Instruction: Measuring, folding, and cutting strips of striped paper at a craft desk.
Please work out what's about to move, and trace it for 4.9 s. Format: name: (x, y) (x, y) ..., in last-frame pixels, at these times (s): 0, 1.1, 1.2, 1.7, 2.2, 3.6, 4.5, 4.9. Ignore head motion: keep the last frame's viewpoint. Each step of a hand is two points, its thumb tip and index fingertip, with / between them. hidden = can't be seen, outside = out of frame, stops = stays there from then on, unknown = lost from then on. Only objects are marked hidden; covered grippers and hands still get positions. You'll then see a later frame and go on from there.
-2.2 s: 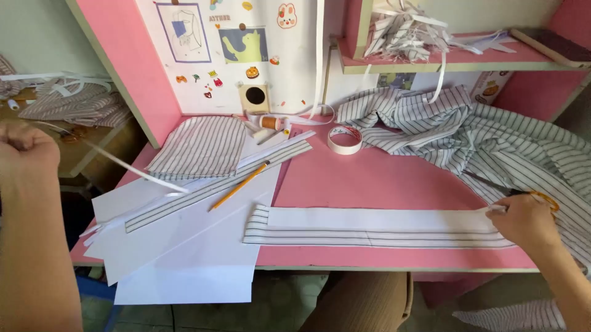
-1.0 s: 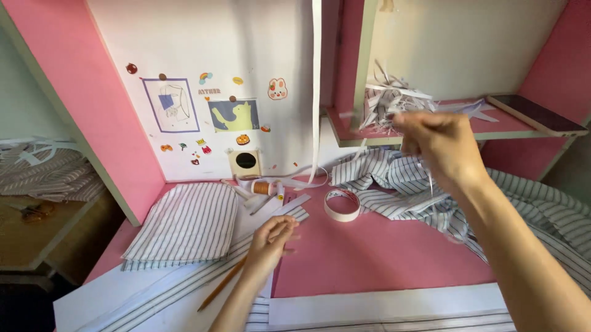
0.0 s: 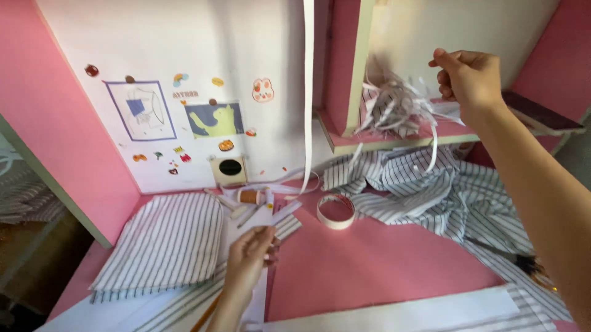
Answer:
long striped fabric band with white lining: (397, 318) outside outside outside outside outside outside outside
left hand: (272, 231)/(276, 235) outside outside outside outside outside outside outside
right hand: (436, 49)/(433, 69) outside outside outside outside/(472, 328) outside outside outside

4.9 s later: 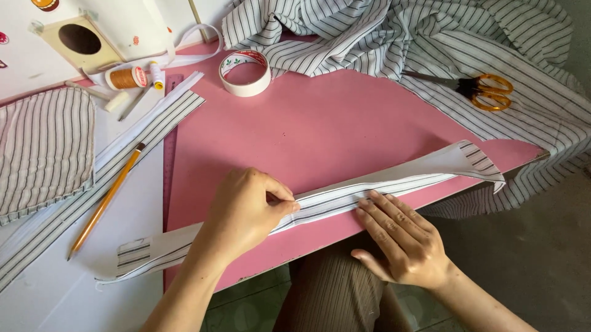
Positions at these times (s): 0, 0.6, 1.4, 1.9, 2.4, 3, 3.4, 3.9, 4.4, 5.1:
long striped fabric band with white lining: (314, 205) (309, 205) (307, 208) (300, 205) (297, 207) (288, 202) (292, 202) (291, 199) (287, 201) (285, 205)
left hand: (297, 205)/(296, 213) (293, 204)/(293, 214) (296, 208)/(298, 211) (280, 206)/(283, 209) (263, 212)/(267, 215) (261, 211)/(266, 214) (285, 214)/(278, 178) (409, 190)/(383, 143) (389, 171)/(384, 151) (376, 156)/(383, 156)
right hand: (349, 251)/(359, 212) (322, 257)/(353, 198) (361, 257)/(359, 180) (380, 239)/(395, 178) (427, 177)/(428, 171) (420, 149)/(430, 149) (424, 145)/(432, 144) (428, 141)/(435, 140) (431, 145)/(436, 138) (385, 236)/(390, 175)

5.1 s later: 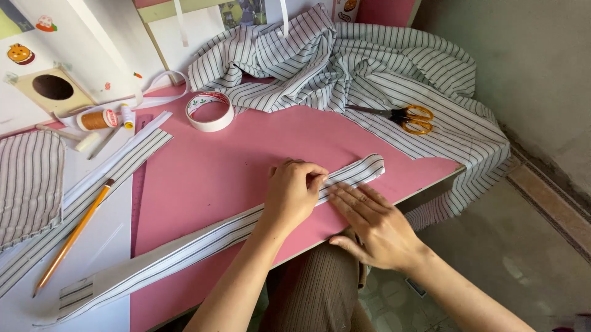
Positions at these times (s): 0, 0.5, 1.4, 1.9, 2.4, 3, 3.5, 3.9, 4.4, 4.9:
long striped fabric band with white lining: (242, 226) (242, 226) (243, 224) (217, 250) (224, 243) (235, 230) (231, 232) (229, 231) (226, 229) (221, 231)
left hand: (321, 178)/(327, 177) (322, 181)/(325, 177) (218, 126)/(225, 108) (240, 238)/(226, 233) (221, 241)/(214, 247) (230, 232)/(226, 239) (223, 229)/(226, 232) (225, 228)/(226, 225) (225, 227)/(225, 222) (224, 225)/(221, 226)
right hand: (328, 245)/(328, 193) (355, 200)/(381, 163) (347, 196)/(355, 162) (299, 235)/(291, 193) (278, 269)/(278, 208) (282, 264)/(288, 200) (253, 304)/(267, 218) (221, 316)/(232, 229) (223, 299)/(234, 216) (230, 300)/(228, 218)

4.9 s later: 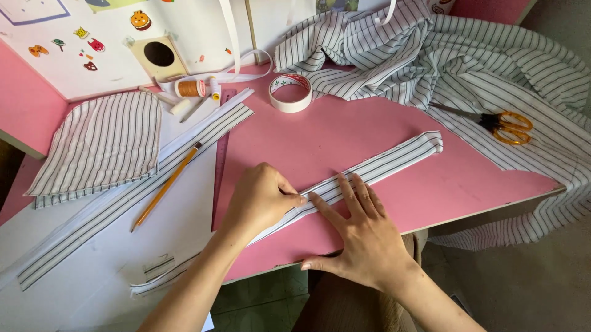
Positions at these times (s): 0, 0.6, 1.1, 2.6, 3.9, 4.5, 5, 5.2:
long striped fabric band with white lining: (301, 205) (299, 204) (300, 206) (293, 220) (292, 217) (298, 215) stops
left hand: (305, 199)/(300, 201) (301, 200)/(279, 181) (289, 192)/(282, 190) (265, 227)/(223, 242) (240, 245)/(195, 232) (237, 244)/(188, 244) (210, 252)/(166, 288) (203, 272)/(157, 298)
right hand: (302, 270)/(311, 193) (292, 290)/(302, 197) (288, 288)/(299, 202) (272, 309)/(271, 230) (250, 314)/(250, 234) (251, 322)/(236, 243) (247, 322)/(239, 241) outside/(242, 237)

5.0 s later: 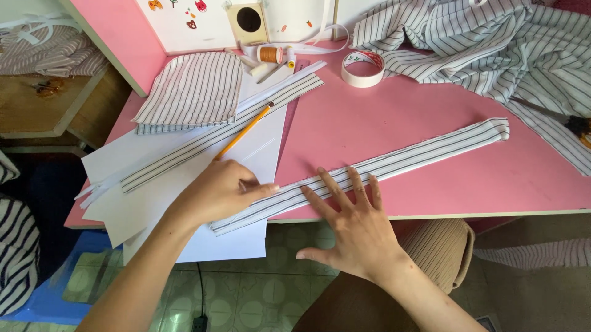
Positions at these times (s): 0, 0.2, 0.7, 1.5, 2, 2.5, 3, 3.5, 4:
left hand: (279, 188)/(241, 207) (267, 206)/(232, 214) (258, 199)/(231, 209) (255, 198)/(223, 194) (257, 196)/(230, 199) (240, 193)/(193, 202) (239, 206)/(205, 221) (224, 189)/(206, 192) (377, 205)/(364, 156)
right hand: (296, 258)/(303, 186) (282, 261)/(307, 181) (251, 261)/(276, 187) (241, 253)/(279, 183) (242, 263)/(262, 187) (241, 264)/(254, 191) (243, 265)/(252, 192) (239, 268)/(253, 191) (347, 242)/(357, 176)

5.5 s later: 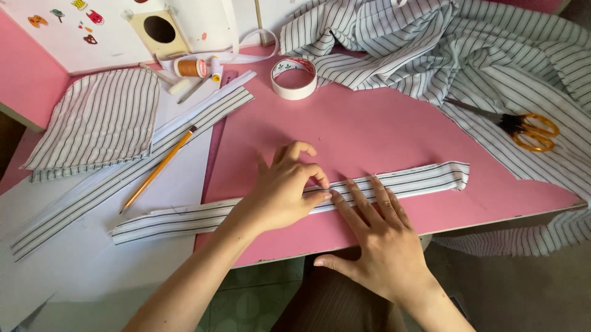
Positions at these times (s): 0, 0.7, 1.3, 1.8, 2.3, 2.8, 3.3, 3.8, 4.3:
long striped fabric band with white lining: (297, 202) (302, 201) (308, 198) (306, 200) (301, 199) (299, 196) (314, 195) (290, 205) (326, 205)
left hand: (329, 196)/(322, 192) (313, 197)/(323, 190) (313, 194)/(320, 185) (332, 196)/(323, 177) (333, 189)/(323, 173) (325, 179)/(317, 172) (165, 116)/(195, 110) (204, 241)/(203, 209) (211, 199)/(221, 191)
right hand: (313, 263)/(334, 191) (312, 257)/(338, 194) (313, 255)/(339, 189) (314, 258)/(337, 193) (313, 261)/(345, 186) (406, 203)/(450, 150) (417, 183)/(451, 153) (353, 212)/(353, 163) (349, 199)/(344, 167)

